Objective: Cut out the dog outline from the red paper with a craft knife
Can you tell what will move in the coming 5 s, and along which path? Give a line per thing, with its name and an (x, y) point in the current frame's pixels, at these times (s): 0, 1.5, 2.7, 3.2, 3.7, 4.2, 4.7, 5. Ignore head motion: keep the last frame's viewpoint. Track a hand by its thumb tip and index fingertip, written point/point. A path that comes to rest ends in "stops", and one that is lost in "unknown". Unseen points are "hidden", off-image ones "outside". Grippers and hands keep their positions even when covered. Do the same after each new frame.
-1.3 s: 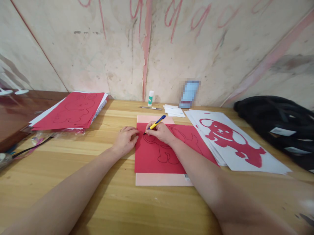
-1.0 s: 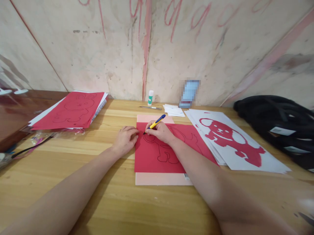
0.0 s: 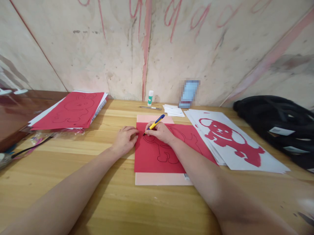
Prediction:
yellow and blue craft knife: (155, 123) (161, 119) (168, 127) (168, 128) stops
left hand: (136, 136)/(140, 133) (136, 136)/(140, 133) (138, 136)/(142, 134) (157, 163)/(157, 156) stops
right hand: (146, 132)/(147, 132) (151, 125)/(153, 125) (157, 133)/(158, 133) (156, 136)/(158, 135) (156, 136)/(159, 137) (158, 138)/(159, 138) stops

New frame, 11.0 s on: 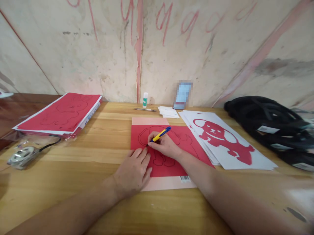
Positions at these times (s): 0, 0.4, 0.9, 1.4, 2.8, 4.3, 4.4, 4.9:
left hand: (151, 167)/(151, 156) (150, 167)/(151, 156) (151, 168)/(151, 155) (150, 168)/(151, 155) (147, 165)/(145, 156) stops

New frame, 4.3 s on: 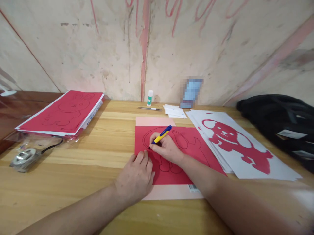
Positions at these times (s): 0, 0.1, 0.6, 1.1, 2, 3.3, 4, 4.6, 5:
right hand: (151, 146)/(153, 146) (151, 146)/(153, 146) (150, 146)/(152, 146) (150, 146)/(152, 146) (148, 146)/(149, 145) (147, 144)/(147, 144) stops

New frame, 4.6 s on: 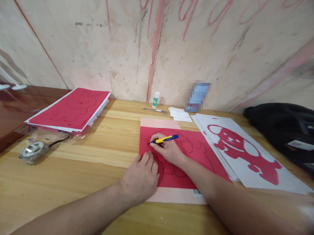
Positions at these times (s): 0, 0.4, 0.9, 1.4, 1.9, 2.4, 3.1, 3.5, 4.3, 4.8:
yellow and blue craft knife: (163, 140) (163, 139) (163, 139) (173, 133) (165, 135) (164, 136) (164, 136) (164, 137) (164, 137) (172, 131)
right hand: (152, 144)/(151, 144) (151, 144)/(151, 144) (152, 143)/(152, 143) (158, 136)/(158, 134) (154, 137)/(155, 138) (153, 138)/(153, 139) (153, 139)/(153, 140) (153, 140)/(154, 141) (153, 141)/(154, 142) (161, 132)/(162, 134)

